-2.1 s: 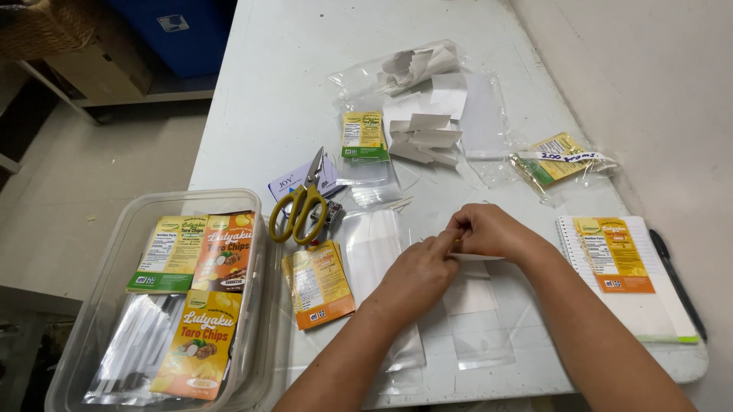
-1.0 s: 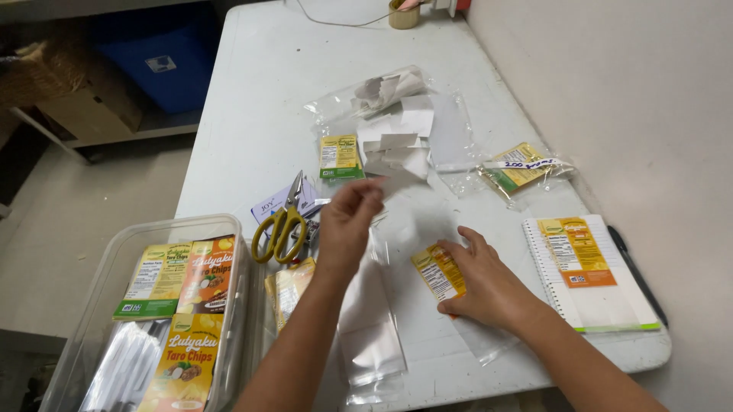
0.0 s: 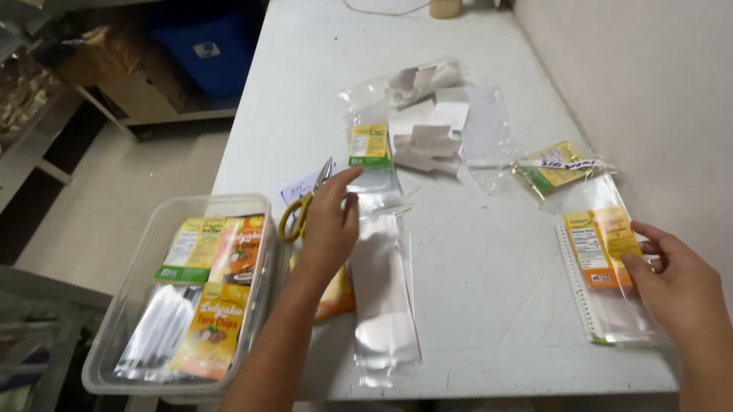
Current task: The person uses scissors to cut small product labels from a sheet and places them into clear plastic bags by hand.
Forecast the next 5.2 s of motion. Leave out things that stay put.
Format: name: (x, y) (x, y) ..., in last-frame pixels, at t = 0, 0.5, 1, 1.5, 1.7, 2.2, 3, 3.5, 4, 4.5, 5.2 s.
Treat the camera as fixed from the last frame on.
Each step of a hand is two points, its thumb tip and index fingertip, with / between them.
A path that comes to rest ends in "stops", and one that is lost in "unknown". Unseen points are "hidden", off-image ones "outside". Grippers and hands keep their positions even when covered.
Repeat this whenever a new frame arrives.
yellow-handled scissors: (309, 199) (309, 199) (309, 199) (309, 199) (309, 199) (309, 199) (309, 199) (309, 199) (316, 193) (394, 204) (410, 216)
empty clear plastic bag: (383, 286) (383, 286) (378, 286) (419, 266) (466, 268) (472, 284) stops
orange and yellow product label: (332, 292) (332, 292) (332, 292) (332, 292) (320, 284) (425, 312) (437, 301) (442, 203) (425, 171) (463, 163) (469, 162)
left hand: (352, 197)/(361, 170) (348, 316)/(333, 281) (337, 305)/(334, 287) (340, 309)/(336, 291) (321, 312)/(333, 290) (417, 346)/(436, 323) (409, 268)/(409, 254) (342, 200)/(338, 186) (309, 219)/(306, 202) (407, 226)/(405, 205) (411, 248)/(399, 201)
right hand: (632, 255)/(633, 226) (403, 297)/(406, 261) (388, 296)/(401, 249) (437, 271)/(439, 259) (481, 274)/(483, 247) (445, 283)/(426, 284) (463, 264)/(436, 277) (430, 192)/(429, 198) (411, 172)/(416, 177) (437, 173)/(445, 164) (444, 171)/(448, 161)

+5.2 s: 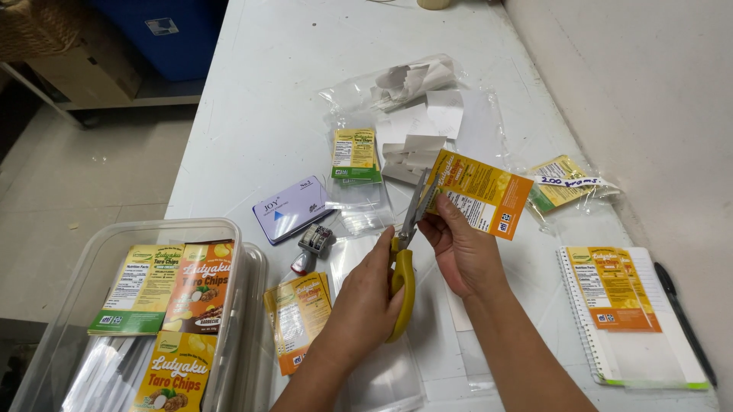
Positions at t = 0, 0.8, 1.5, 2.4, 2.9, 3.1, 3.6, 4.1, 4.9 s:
orange and yellow product label: (478, 195) (477, 195) (474, 196) (473, 196) (473, 197) (472, 197) (466, 200) (464, 202) (456, 210)
left hand: (403, 284)/(389, 228) (402, 287)/(389, 228) (399, 288)/(388, 230) (397, 291)/(391, 233) (400, 287)/(401, 238) (400, 288)/(395, 233) (399, 286)/(392, 233) (393, 284)/(379, 224) (393, 281)/(384, 228)
right hand: (442, 197)/(445, 182) (439, 199)/(444, 184) (438, 200)/(443, 185) (438, 201)/(442, 184) (439, 199)/(445, 182) (437, 200)/(442, 183) (430, 204)/(434, 189) (429, 204)/(437, 188) (419, 212)/(428, 191)

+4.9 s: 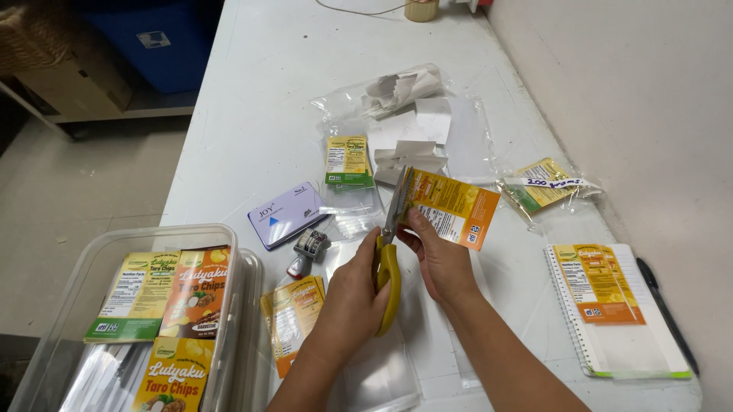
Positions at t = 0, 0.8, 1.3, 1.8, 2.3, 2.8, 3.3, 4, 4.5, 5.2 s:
yellow-handled scissors: (387, 240) (383, 240) (380, 237) (285, 220) (280, 232) stops
orange and yellow product label: (448, 209) (438, 215) (437, 214) (419, 212) (394, 226) (438, 284) (451, 303) (450, 310) stops
left hand: (389, 280)/(379, 229) (385, 279)/(378, 226) (386, 275)/(381, 230) (289, 241)/(269, 223) (367, 241)/(359, 224) (408, 270)/(410, 261) (410, 274)/(414, 273) (412, 276)/(416, 279) stops
right hand: (412, 212)/(421, 192) (401, 219)/(409, 198) (401, 218)/(405, 202) (401, 218)/(399, 212) (376, 238)/(382, 223) (412, 271)/(412, 255) (425, 269)/(432, 269) (422, 276)/(424, 274) stops

